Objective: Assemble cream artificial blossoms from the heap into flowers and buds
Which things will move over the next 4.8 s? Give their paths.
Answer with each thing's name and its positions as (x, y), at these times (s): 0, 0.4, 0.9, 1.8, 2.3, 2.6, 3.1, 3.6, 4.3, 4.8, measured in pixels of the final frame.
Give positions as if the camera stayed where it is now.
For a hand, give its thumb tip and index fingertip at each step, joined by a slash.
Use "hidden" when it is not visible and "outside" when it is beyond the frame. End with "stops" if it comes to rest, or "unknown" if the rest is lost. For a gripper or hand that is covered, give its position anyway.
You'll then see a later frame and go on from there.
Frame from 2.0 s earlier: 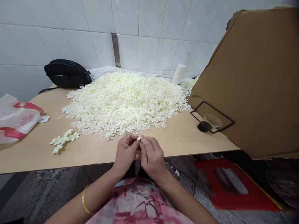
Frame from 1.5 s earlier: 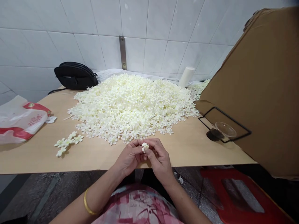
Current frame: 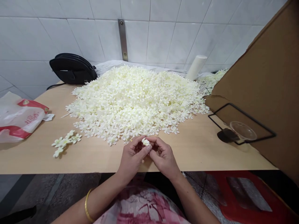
small bunch of cream artificial blossoms: (146, 142) (147, 143) (145, 141) (146, 138) (138, 106) (137, 107) (142, 108) (139, 110) (140, 110) (141, 108)
left hand: (151, 146)/(149, 138) (152, 145)/(150, 155) (150, 142)/(141, 151) (146, 132)/(138, 147) (138, 100)/(140, 113) (135, 102)/(138, 114) (142, 107)/(140, 111) (140, 111)/(137, 113) (139, 107)/(135, 115) (137, 104)/(138, 112)
right hand: (148, 149)/(146, 141) (155, 141)/(153, 136) (155, 144)/(146, 138) (154, 141)/(149, 143) (141, 105)/(138, 103) (141, 107)/(138, 106) (146, 109)/(141, 106) (143, 109)/(141, 112) (145, 106)/(143, 111) (143, 108)/(139, 110)

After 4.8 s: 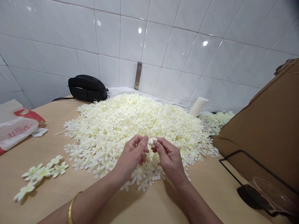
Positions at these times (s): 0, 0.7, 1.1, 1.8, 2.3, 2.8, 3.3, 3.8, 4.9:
small bunch of cream artificial blossoms: (153, 142) (149, 149) (147, 149) (144, 148) (143, 151) (145, 147) (156, 143) (146, 147) (147, 146)
left hand: (150, 138)/(149, 147) (149, 149)/(144, 157) (144, 144)/(140, 151) (145, 145)/(142, 152) (144, 142)/(135, 155) (143, 141)/(142, 150) (141, 144)/(138, 145) (146, 147)/(144, 154) (140, 137)/(138, 147)
right hand: (155, 143)/(149, 144) (146, 150)/(147, 156) (150, 146)/(150, 150) (151, 150)/(146, 146) (149, 150)/(146, 155) (147, 148)/(141, 149) (158, 142)/(154, 137) (147, 149)/(146, 150) (151, 147)/(152, 151)

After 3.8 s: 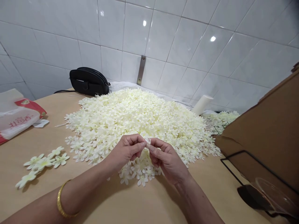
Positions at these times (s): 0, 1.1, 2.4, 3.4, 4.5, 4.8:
small bunch of cream artificial blossoms: (148, 142) (149, 141) (146, 143) (149, 144) (154, 139) (153, 141)
left hand: (147, 142)/(145, 149) (142, 132)/(140, 142) (146, 141)/(141, 143) (148, 144)/(146, 153) (133, 128)/(130, 134) (132, 128)/(130, 134)
right hand: (149, 144)/(148, 145) (153, 143)/(154, 147) (151, 145)/(151, 149) (153, 140)/(152, 148) (158, 140)/(159, 144) (156, 140)/(158, 145)

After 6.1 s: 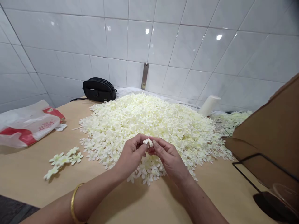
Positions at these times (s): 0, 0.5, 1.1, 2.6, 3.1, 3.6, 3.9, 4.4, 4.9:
small bunch of cream artificial blossoms: (148, 143) (149, 146) (152, 149) (148, 146) (147, 145) (150, 147) (148, 146) (154, 141) (143, 144)
left hand: (149, 145)/(152, 144) (149, 149)/(148, 144) (151, 145)/(150, 154) (150, 147)/(146, 147) (145, 140)/(144, 148) (149, 146)/(145, 148) (147, 143)/(144, 147) (141, 143)/(137, 142) (141, 141)/(142, 138)
right hand: (153, 143)/(147, 139) (153, 143)/(153, 150) (154, 143)/(156, 152) (154, 148)/(148, 150) (153, 148)/(148, 150) (153, 146)/(151, 153) (153, 147)/(150, 153) (156, 142)/(157, 146) (161, 142)/(157, 146)

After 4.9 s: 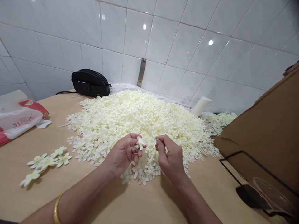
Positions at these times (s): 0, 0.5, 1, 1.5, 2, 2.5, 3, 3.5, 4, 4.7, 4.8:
small bunch of cream artificial blossoms: (141, 143) (146, 141) (146, 147) (146, 147) (156, 144) (148, 147) (165, 139) (149, 143) stops
left hand: (139, 140)/(139, 137) (145, 142)/(142, 145) (146, 141)/(142, 153) (147, 144)/(141, 148) (137, 137)/(134, 138) (148, 146)/(146, 150) (135, 133)/(132, 141) (149, 144)/(147, 145) (148, 144)/(142, 150) (145, 140)/(143, 144) (145, 140)/(142, 145)
right hand: (159, 141)/(156, 146) (153, 142)/(147, 138) (150, 143)/(151, 151) (148, 142)/(153, 154) (158, 137)/(158, 147) (151, 142)/(150, 152) (166, 134)/(166, 144) (154, 140)/(153, 149) (153, 141)/(154, 148) (157, 140)/(158, 148) (157, 140)/(157, 149)

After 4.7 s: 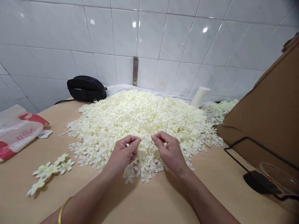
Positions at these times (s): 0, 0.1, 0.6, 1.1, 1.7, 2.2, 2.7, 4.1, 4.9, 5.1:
small bunch of cream artificial blossoms: (147, 141) (146, 141) (144, 145) (148, 137) (149, 135) (148, 138) (146, 144) (151, 138) (153, 142) (153, 139)
left hand: (142, 139)/(141, 143) (142, 139)/(140, 144) (142, 138)/(142, 144) (151, 126)/(158, 132) (151, 137)/(150, 136) (148, 134)/(146, 142) (148, 133)/(147, 146) (146, 136)/(147, 134) (152, 137)/(152, 142) (151, 137)/(152, 141)
right hand: (154, 137)/(156, 146) (154, 137)/(155, 146) (149, 142)/(144, 144) (152, 144)/(149, 143) (153, 136)/(152, 140) (152, 138)/(148, 137) (151, 138)/(148, 143) (158, 134)/(156, 140) (157, 136)/(154, 135) (158, 136)/(155, 135)

